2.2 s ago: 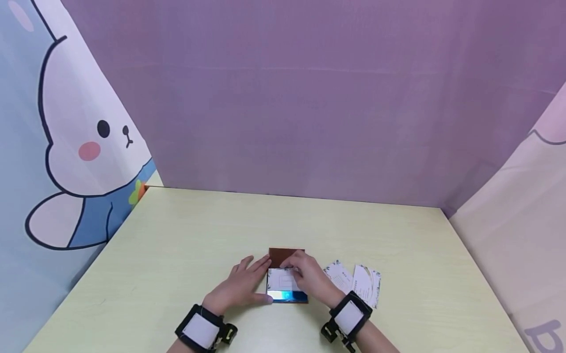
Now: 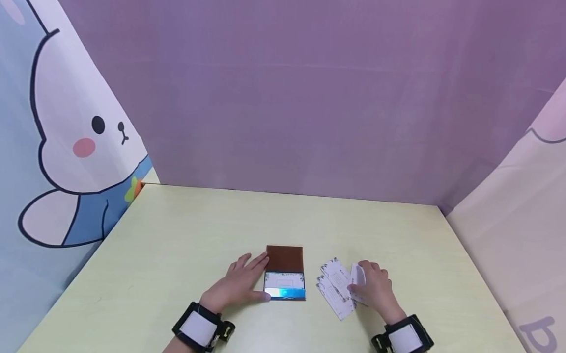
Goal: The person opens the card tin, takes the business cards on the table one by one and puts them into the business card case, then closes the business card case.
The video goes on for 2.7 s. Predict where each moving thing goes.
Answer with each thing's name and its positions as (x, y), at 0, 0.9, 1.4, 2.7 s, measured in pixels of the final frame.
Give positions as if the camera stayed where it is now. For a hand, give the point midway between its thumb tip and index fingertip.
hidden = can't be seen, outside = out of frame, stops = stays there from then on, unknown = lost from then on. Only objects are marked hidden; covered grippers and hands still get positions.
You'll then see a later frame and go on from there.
plain white business card: (357, 281) (358, 287) (353, 293) (307, 264)
right hand: (349, 269) (348, 274) (347, 271) (316, 250)

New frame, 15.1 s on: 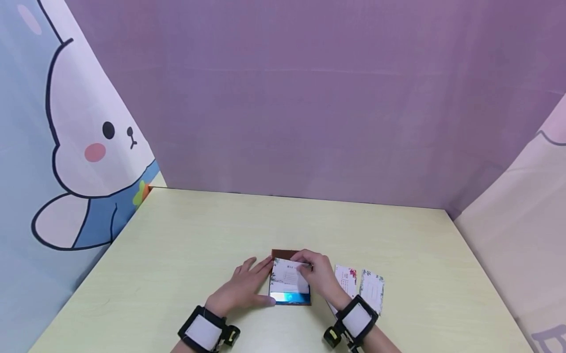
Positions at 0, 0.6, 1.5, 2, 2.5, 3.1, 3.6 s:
business card with red flowers: (346, 281) (346, 281) (346, 281) (346, 281) (338, 281) (338, 271) hidden
right hand: (293, 258) (292, 266) (303, 263) (335, 265) (335, 271) (335, 263) unknown

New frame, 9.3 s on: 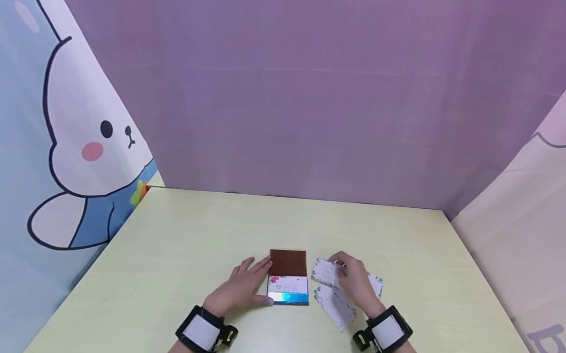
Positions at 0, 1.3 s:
white business card with leafy border: (328, 274) (291, 272)
right hand: (329, 260) (296, 259)

